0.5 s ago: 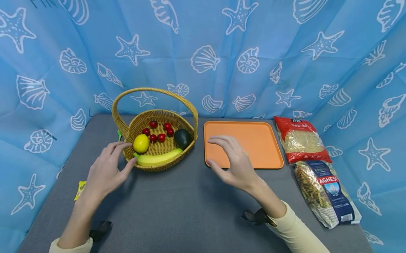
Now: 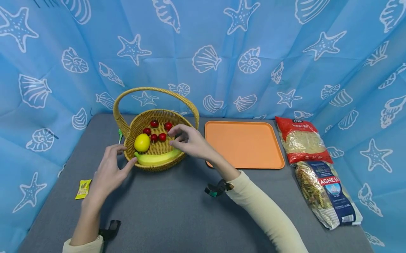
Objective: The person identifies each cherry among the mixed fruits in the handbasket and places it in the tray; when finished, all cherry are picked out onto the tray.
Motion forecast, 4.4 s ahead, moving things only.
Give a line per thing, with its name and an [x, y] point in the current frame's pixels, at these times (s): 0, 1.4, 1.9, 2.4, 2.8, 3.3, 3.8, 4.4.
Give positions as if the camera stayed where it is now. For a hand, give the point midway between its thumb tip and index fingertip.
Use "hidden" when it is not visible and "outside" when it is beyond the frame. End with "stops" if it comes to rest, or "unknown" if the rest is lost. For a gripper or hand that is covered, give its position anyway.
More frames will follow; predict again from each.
red cherry: [154, 138] [154, 137] [155, 131] [181, 137] [218, 134] [219, 126] [213, 127] [212, 127]
right hand: [173, 139] [155, 137] [156, 131] [184, 138] [219, 134] [221, 126] [215, 126] [217, 125]

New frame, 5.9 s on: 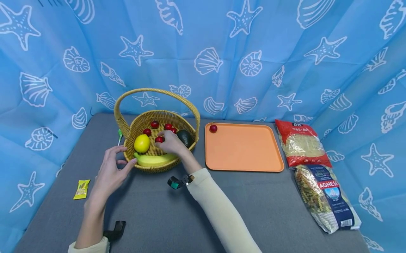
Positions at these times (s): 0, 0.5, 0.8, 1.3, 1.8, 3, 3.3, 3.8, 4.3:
red cherry: [159, 140] [157, 141] [156, 137] [167, 141] [214, 138] [226, 129] stops
right hand: [160, 139] [159, 141] [157, 137] [168, 143] [214, 139] [230, 127] [227, 126] [196, 140] [160, 132]

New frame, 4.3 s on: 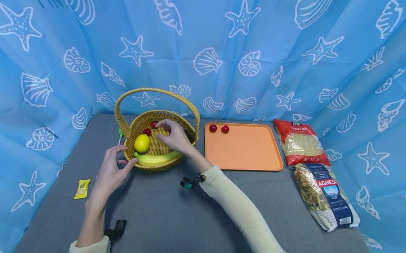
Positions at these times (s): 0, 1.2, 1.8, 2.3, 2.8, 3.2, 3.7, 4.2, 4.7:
red cherry: hidden [154, 140] [154, 138] [163, 133] [216, 134] [238, 126] [236, 129] stops
right hand: [160, 131] [156, 141] [155, 138] [162, 135] [216, 133] [241, 125] [238, 128] [240, 127] [215, 135]

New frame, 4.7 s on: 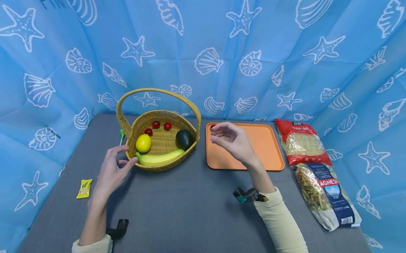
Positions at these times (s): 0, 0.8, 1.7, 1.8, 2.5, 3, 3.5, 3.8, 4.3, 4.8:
red cherry: [167, 126] [167, 126] [155, 130] [155, 131] [187, 150] [214, 147] stops
right hand: [216, 134] [164, 125] [156, 131] [155, 131] [189, 152] [215, 148] [215, 150] [216, 149] [202, 146] [167, 137]

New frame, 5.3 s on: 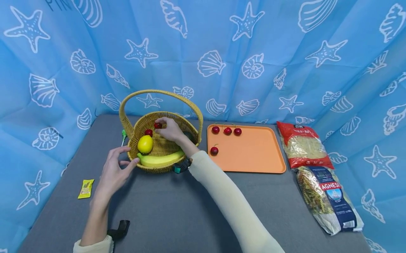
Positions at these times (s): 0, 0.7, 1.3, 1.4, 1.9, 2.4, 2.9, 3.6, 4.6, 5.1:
red cherry: [158, 126] [153, 132] [155, 131] [157, 131] [190, 149] [227, 147] [228, 148] hidden [227, 150] [227, 150]
right hand: [159, 127] [156, 133] [157, 132] [158, 133] [193, 152] [229, 148] [229, 149] [218, 144] [155, 127] [150, 129]

